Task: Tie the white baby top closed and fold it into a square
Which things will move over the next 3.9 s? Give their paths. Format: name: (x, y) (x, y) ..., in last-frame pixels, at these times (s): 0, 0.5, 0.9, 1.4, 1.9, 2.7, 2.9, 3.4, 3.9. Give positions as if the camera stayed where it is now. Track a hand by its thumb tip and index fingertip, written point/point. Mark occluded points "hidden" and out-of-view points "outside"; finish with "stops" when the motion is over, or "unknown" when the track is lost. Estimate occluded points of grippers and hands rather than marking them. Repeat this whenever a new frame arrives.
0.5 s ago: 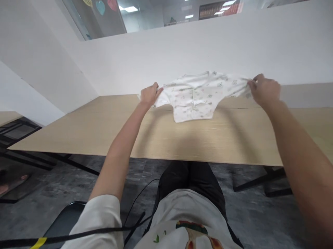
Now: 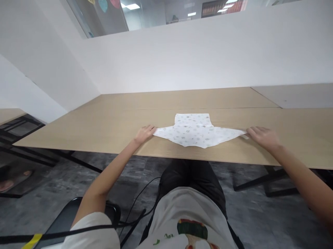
left hand: (152, 132)/(155, 133) (141, 127)/(144, 129) (151, 134)/(151, 130) (150, 134)/(151, 128) (149, 131)/(146, 123) (201, 145)/(206, 136) (177, 144)/(184, 140) (173, 145)/(177, 145) (171, 125)/(176, 123)
right hand: (246, 133)/(250, 137) (250, 131)/(247, 131) (200, 125)/(198, 122) (182, 139)/(181, 133) (228, 145)/(227, 143) (226, 145)/(225, 144) (221, 147)/(219, 144) (218, 152)/(214, 150) (217, 127)/(215, 124)

